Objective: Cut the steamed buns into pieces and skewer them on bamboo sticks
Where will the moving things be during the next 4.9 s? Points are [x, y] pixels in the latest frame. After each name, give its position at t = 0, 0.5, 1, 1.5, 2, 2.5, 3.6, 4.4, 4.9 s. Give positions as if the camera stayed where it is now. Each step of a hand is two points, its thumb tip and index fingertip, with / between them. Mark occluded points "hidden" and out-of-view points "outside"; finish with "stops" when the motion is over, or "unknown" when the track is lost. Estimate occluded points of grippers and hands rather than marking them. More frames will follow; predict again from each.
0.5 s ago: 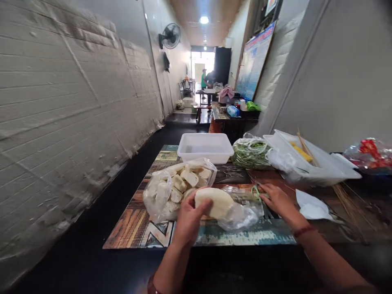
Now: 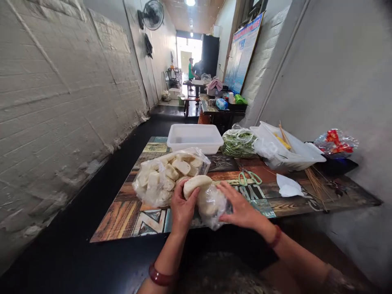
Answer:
white steamed bun: [197, 185] [193, 182] [188, 178] [186, 193] [172, 179] [178, 193] [161, 174] [160, 180] [159, 180]
small clear plastic bag with a bun: [212, 204] [221, 165] [226, 166] stops
large plastic bag of bun slices: [167, 175] [167, 175] [167, 175] [167, 175] [179, 171] [181, 174] [182, 181] stops
right hand: [218, 214]/[216, 186] [225, 175]/[224, 162] [200, 183]/[194, 167] [193, 189]/[192, 167] [206, 181]/[198, 176] [217, 171]/[214, 172] [195, 159]/[187, 160] [183, 176]/[177, 167] [190, 170]/[181, 163]

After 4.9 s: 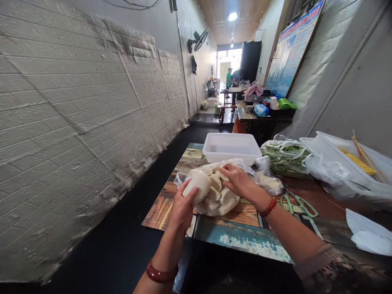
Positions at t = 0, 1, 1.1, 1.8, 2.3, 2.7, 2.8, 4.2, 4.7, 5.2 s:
white steamed bun: [197, 185] [181, 184] [174, 187] [170, 190] [169, 196] [176, 198] [174, 197] hidden [238, 214] [240, 214]
large plastic bag of bun slices: [217, 189] [222, 183] [224, 182] [220, 182] [220, 182] [221, 179] [220, 179] [217, 183] stops
green-handled scissors: [298, 207] [298, 207] [298, 207] [298, 207] [298, 207] [298, 207] [298, 207] [289, 198] [290, 194] [320, 227]
left hand: [199, 187]/[193, 178] [176, 185]/[177, 177] [169, 188]/[169, 180] [166, 192]/[167, 183] [164, 198]/[165, 187] [175, 198]/[176, 190] [171, 195]/[172, 186] unknown
right hand: [226, 179]/[217, 170] [209, 189]/[201, 184] [205, 194]/[197, 188] [199, 202]/[191, 194] [195, 199]/[190, 198] [196, 199]/[190, 194] [195, 199]/[189, 194] [289, 195]/[284, 183] [301, 200]/[299, 190] [328, 232]/[319, 216]

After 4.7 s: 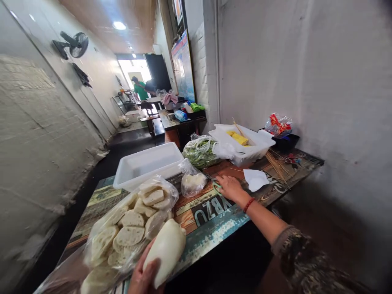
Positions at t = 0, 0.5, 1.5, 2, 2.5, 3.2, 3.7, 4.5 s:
white steamed bun: [165, 249] [166, 249] [111, 287] outside [95, 289] [124, 258] [132, 247] [134, 246]
green-handled scissors: [217, 185] [236, 199] [175, 257] [165, 262] [157, 242] [171, 226] [174, 221] [174, 220]
left hand: [157, 254]/[158, 234] [155, 254]/[162, 237] outside/[116, 262] outside/[105, 272] [88, 291]/[103, 255] [123, 253]/[124, 237] [136, 240]/[135, 227] [132, 242]/[138, 228]
right hand: [221, 188]/[218, 180] [240, 201]/[234, 191] [193, 278]/[170, 244] outside/[157, 251] [169, 254]/[148, 246] [183, 247]/[155, 233] [179, 238]/[161, 231] [180, 235]/[160, 227]

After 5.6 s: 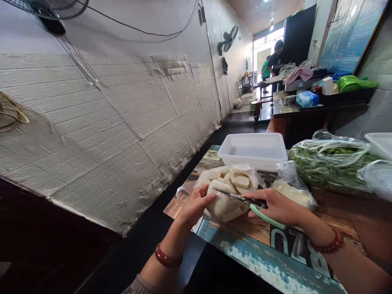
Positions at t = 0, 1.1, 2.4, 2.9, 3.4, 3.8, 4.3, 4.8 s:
green-handled scissors: [252, 205] [251, 204] [253, 195] [262, 191] [256, 194] [256, 199] [255, 205] [257, 208]
left hand: [216, 196]/[223, 189] [222, 193]/[227, 188] [219, 189]/[223, 187] [217, 188]/[220, 185] [215, 187]/[218, 181] [211, 187]/[215, 180] [218, 195]/[218, 187] [221, 200]/[217, 188]
right hand: [248, 216]/[238, 201] [246, 215]/[238, 202] [244, 201]/[245, 201] [252, 195]/[263, 201] [249, 202]/[251, 205] [251, 212]/[243, 194] [253, 225]/[242, 196] [257, 231]/[244, 200]

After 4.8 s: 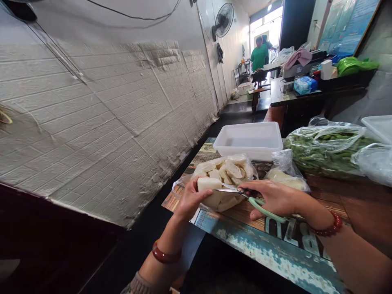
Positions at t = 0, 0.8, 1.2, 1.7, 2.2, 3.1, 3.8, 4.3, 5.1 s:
white steamed bun: [209, 190] [210, 187] [209, 184] [212, 185] [212, 186] [216, 186] stops
left hand: [214, 192]/[210, 181] [211, 193]/[215, 177] [210, 187]/[213, 175] [214, 190]/[215, 176] [214, 190]/[217, 177] [220, 193]/[222, 179] [215, 190]/[221, 176] [213, 184]/[220, 178] [211, 182]/[217, 177]
right hand: [250, 220]/[238, 191] [247, 205]/[242, 196] [247, 216]/[236, 187] [250, 222]/[236, 189] [249, 213]/[240, 198] [249, 223]/[234, 187] [243, 206]/[236, 192] [245, 212]/[234, 188] [239, 204]/[233, 194]

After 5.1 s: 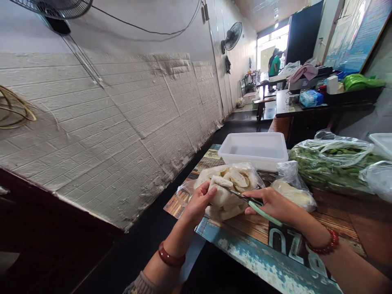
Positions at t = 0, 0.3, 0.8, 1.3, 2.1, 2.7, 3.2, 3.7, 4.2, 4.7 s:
white steamed bun: [220, 190] [221, 190] [225, 192] [223, 193] [224, 191] [225, 191] [215, 192] [207, 193] [213, 193] [211, 191]
green-handled scissors: [250, 202] [249, 202] [250, 203] [249, 202] [250, 202] [249, 201] [244, 204] [244, 210] [246, 200] [254, 205]
left hand: [216, 187]/[222, 184] [217, 186]/[223, 185] [222, 189]/[227, 188] [223, 186]/[226, 189] [223, 185]/[227, 187] [226, 186]/[229, 189] [211, 182]/[215, 181] [201, 182]/[207, 180] [206, 184]/[215, 181] [211, 191]/[213, 180]
right hand: [244, 213]/[237, 202] [246, 218]/[237, 198] [246, 218]/[238, 199] [242, 212]/[238, 203] [245, 214]/[241, 197] [242, 209]/[239, 201] [237, 213]/[240, 211] [238, 221]/[241, 215] [238, 211]/[238, 209] [252, 225]/[241, 197]

